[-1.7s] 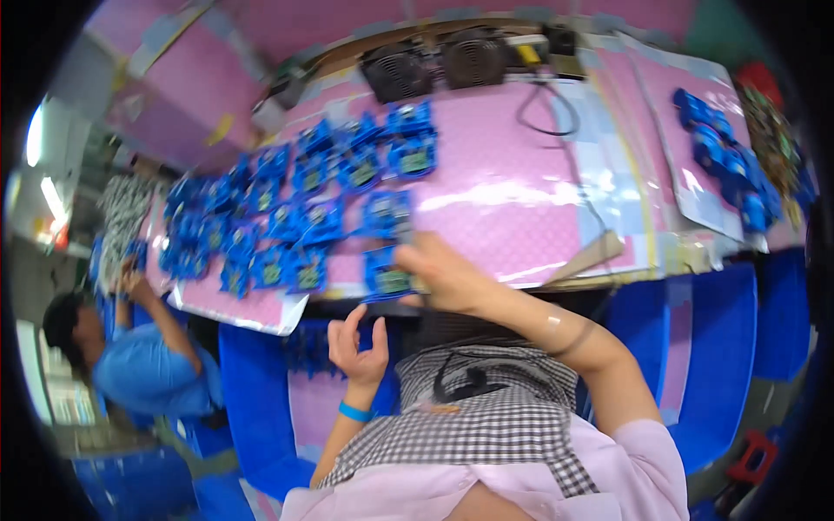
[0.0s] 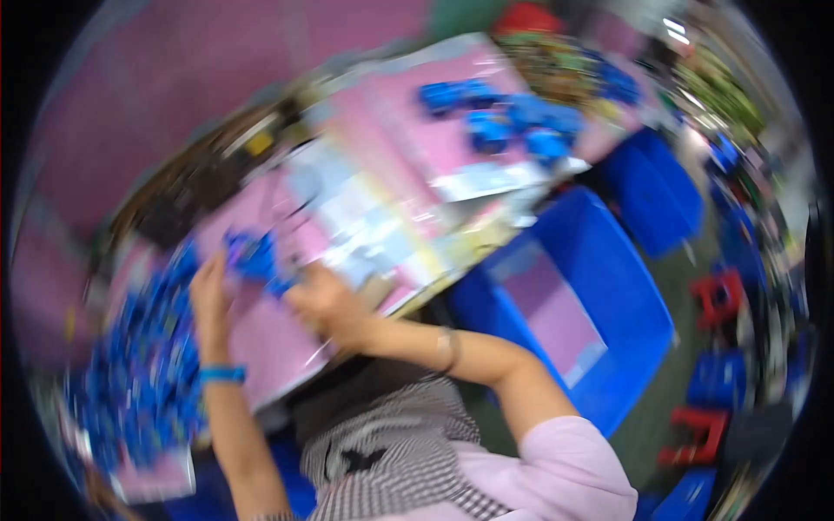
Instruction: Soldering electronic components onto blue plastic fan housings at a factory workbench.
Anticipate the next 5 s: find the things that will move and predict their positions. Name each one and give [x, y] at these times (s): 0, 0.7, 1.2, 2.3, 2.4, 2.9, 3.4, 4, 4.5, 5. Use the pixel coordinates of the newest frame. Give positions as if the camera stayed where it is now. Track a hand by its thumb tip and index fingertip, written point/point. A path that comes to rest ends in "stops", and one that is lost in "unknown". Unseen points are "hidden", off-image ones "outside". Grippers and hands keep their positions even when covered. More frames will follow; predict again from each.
soldering iron: hidden [269, 260] [295, 282] [333, 307] [334, 307] [345, 292] [337, 283] stops
blue housing half with speaker: [250, 254] [218, 293] [239, 282] [247, 314] stops
blue housing half with circuit board: [283, 284] [267, 353] [253, 376] [276, 368] stops
left hand: [219, 261]/[228, 262] [272, 346]/[270, 366] [260, 370]/[260, 396] [242, 336]/[241, 329] [243, 334]/[241, 326] [247, 332]/[241, 324] [258, 319]/[250, 314] [242, 319]/[238, 313] [232, 331]/[227, 332] [267, 318]/[263, 313]
right hand: [298, 314]/[294, 303] [263, 261]/[264, 260] [280, 283]/[285, 282] [305, 310]/[297, 303] [305, 309]/[297, 303] [312, 297]/[307, 290] [310, 294]/[301, 286] stops

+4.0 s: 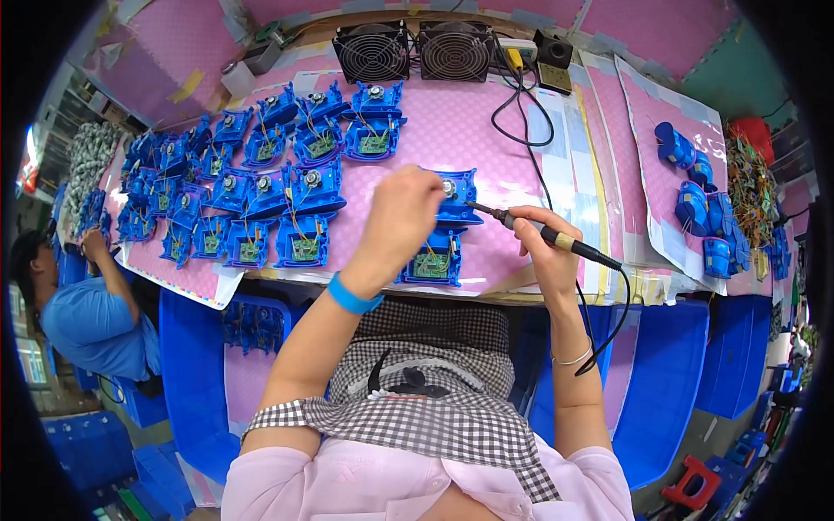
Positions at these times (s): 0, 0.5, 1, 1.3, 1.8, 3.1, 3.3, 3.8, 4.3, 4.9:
soldering iron: [547, 234] [550, 233] [550, 235] [549, 237] [547, 237] [560, 238] [557, 242] [539, 242] [529, 238] [581, 244]
left hand: [434, 192]/[433, 184] [416, 196]/[406, 192] [453, 209]/[450, 201] [453, 209]/[448, 201] [453, 208]/[448, 202] [401, 204]/[390, 213] [400, 199]/[389, 211] [432, 197]/[425, 196] [436, 203]/[433, 199] [438, 203]/[435, 198]
right hand: [517, 223]/[513, 210] [523, 220]/[518, 208] [520, 223]/[516, 210] [521, 223]/[516, 211] [518, 223]/[514, 211] [535, 220]/[532, 205] [530, 224]/[526, 210] [512, 227]/[509, 214] [502, 223]/[499, 210] [561, 222]/[550, 211]

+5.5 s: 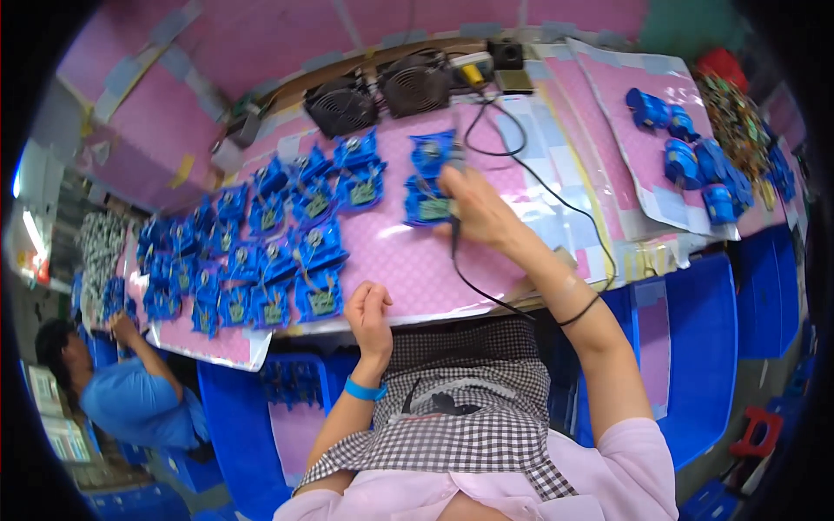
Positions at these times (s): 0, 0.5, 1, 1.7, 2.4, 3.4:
soldering iron: [455, 202] [657, 150] [601, 179] [509, 278] [511, 236] [531, 272]
blue housing half with speaker: [434, 152] [398, 153] stops
blue housing half with circuit board: [429, 203] [397, 195] stops
blue housing half with speaker: [680, 156] [688, 169] [582, 139] [449, 224] [453, 215] [448, 230]
blue housing half with circuit board: [683, 171] [687, 179] [587, 160] [477, 271] [433, 308] [434, 291]
left hand: [376, 282]/[384, 307] [364, 273]/[377, 262] [412, 231]/[419, 235] [398, 210]/[400, 216] [421, 310]/[401, 324] [422, 242]/[421, 235]
right hand: [437, 238]/[442, 196] [641, 140]/[661, 142] [570, 175]/[599, 168] [471, 293]/[494, 297] [492, 232]/[505, 232] [506, 257]/[499, 247]

